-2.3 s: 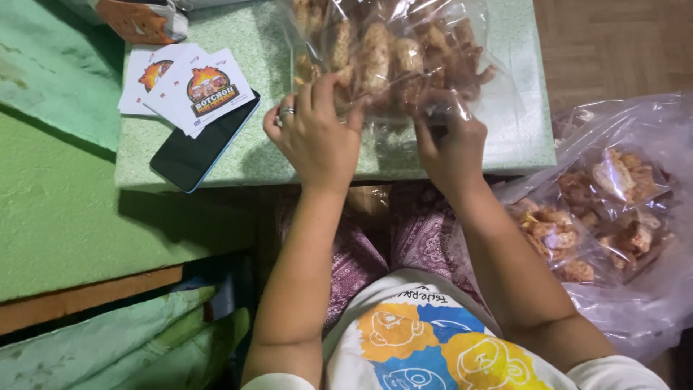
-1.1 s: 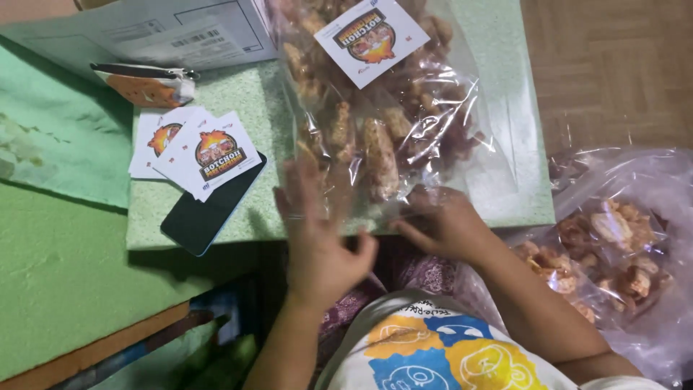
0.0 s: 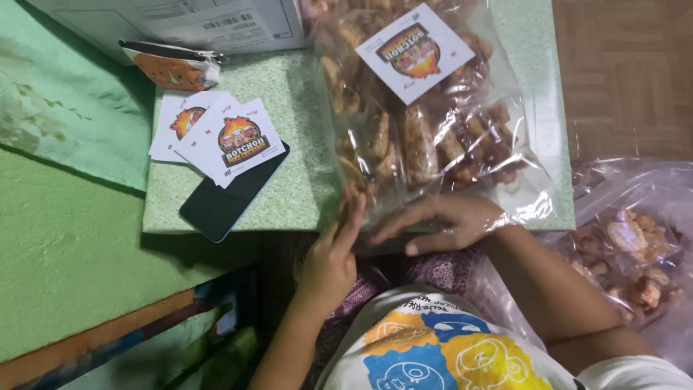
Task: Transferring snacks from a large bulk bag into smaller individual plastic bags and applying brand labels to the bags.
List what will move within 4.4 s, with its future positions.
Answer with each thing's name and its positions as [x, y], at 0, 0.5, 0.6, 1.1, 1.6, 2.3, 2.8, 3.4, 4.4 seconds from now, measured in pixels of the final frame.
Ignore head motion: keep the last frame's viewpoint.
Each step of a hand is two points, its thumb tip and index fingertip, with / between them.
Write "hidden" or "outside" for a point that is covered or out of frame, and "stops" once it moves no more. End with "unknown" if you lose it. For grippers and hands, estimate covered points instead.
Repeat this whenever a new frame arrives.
left hand: [344, 238]/[363, 197] [350, 268]/[352, 206] [378, 231]/[379, 167] [503, 210]/[526, 171] [507, 210]/[528, 168] [501, 212]/[535, 173] [506, 208]/[532, 171] [500, 208]/[528, 175] [508, 212]/[527, 174]
right hand: [407, 248]/[376, 242] [384, 249]/[353, 221] [384, 249]/[353, 224] [384, 260]/[368, 239] [490, 245]/[508, 216] [479, 213]/[506, 172] [466, 233]/[458, 237] [480, 210]/[482, 188] [390, 242]/[378, 234]

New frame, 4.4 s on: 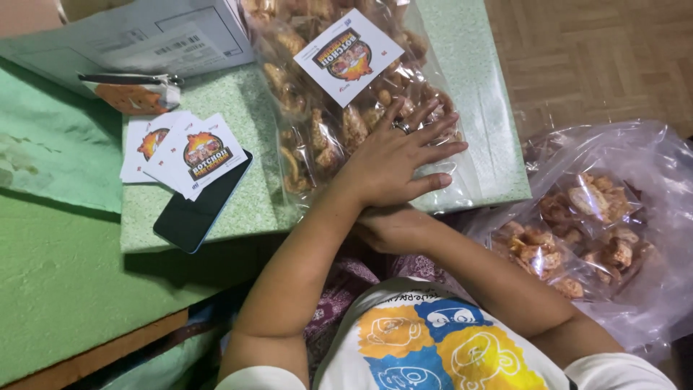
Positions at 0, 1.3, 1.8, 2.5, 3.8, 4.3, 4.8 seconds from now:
large clear labeled bag of snacks: [357, 97] [354, 90] [356, 96] [357, 79] [351, 81] [347, 73] [346, 74]
left hand: [452, 181]/[468, 144] [300, 234]/[295, 185] [363, 221]/[386, 176] [384, 212]/[404, 176] [404, 205]/[427, 145] [330, 206]/[350, 165] [342, 192]/[342, 165]
right hand: [355, 228]/[344, 222] [312, 203]/[297, 198] [382, 238]/[367, 231] [375, 176]/[352, 166] [401, 192]/[395, 197] [339, 181]/[323, 180] [347, 209]/[349, 207]

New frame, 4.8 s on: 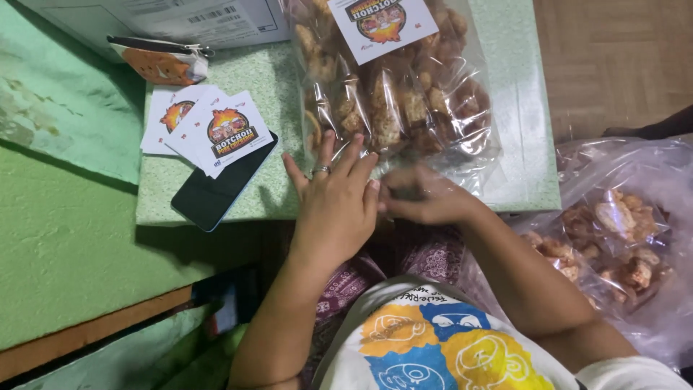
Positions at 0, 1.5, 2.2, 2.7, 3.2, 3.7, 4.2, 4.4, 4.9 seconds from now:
large clear labeled bag of snacks: [392, 65] [388, 65] [396, 75] [392, 73] [386, 77] [392, 66] [391, 47] stops
small clear snack packet: hidden [591, 253] [591, 253] [591, 253] [591, 253] [591, 253] [591, 253] [586, 262] [478, 246]
left hand: [374, 188]/[375, 160] [431, 187]/[452, 168] [327, 217]/[324, 214] [331, 207]/[333, 187] [312, 200]/[335, 182] [325, 185]/[339, 156] [329, 200]/[337, 188] [368, 218]/[369, 214] [362, 209]/[377, 205]
right hand: [375, 206]/[377, 204] [433, 141]/[438, 143] [475, 200]/[475, 199] [488, 183]/[495, 164] [520, 166]/[504, 156] [496, 158]/[500, 147] [617, 231]/[616, 212] [578, 298]/[581, 225] [487, 271]/[471, 214]

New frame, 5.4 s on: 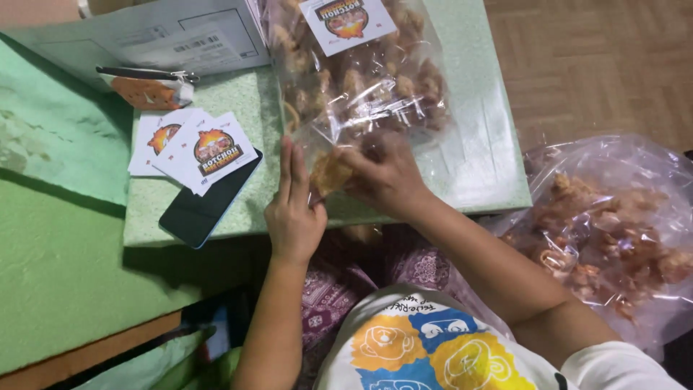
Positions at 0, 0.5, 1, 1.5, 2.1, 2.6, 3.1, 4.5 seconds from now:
large clear labeled bag of snacks: [357, 67] [352, 60] [356, 65] [362, 64] [359, 65] [362, 63] [365, 58] [364, 54]
small clear snack packet: [334, 173] [335, 162] [345, 158] [349, 153] [347, 156] [348, 155] [343, 144] [332, 145]
small clear snack packet: hidden hidden [590, 190] [598, 195] [493, 217] [397, 181] [412, 159] [420, 126]
left hand: [312, 190]/[305, 150] [312, 195]/[325, 160] [353, 173]/[324, 154] [349, 167]/[318, 152] [347, 170]/[320, 156] [338, 201]/[332, 182] [386, 181]/[390, 164] [398, 154]/[392, 155]
right hand: [347, 179]/[339, 151] [335, 181]/[317, 173] [413, 205]/[406, 200] [575, 224]/[592, 180] [512, 224]/[506, 182] [408, 180]/[420, 136] [452, 167]/[471, 148] [444, 151]/[445, 132]

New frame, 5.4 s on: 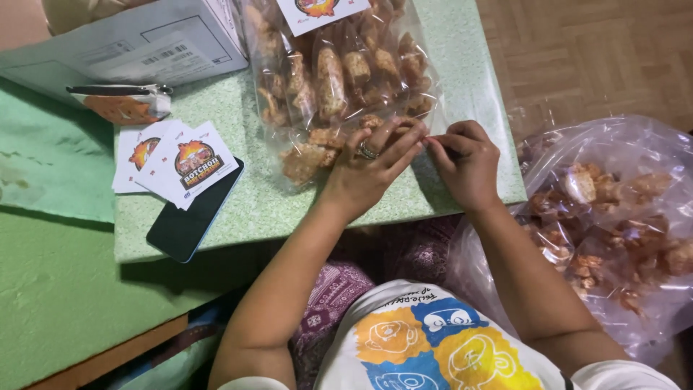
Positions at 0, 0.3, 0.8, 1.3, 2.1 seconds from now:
left hand: [391, 155]/[418, 143] [386, 151]/[416, 133] [397, 141]/[420, 124] [395, 148]/[428, 131] [316, 179]/[258, 131]
right hand: [427, 141]/[431, 139] [428, 148]/[429, 145] [430, 150]/[435, 147] [435, 149]/[441, 112] [412, 155]/[441, 129]

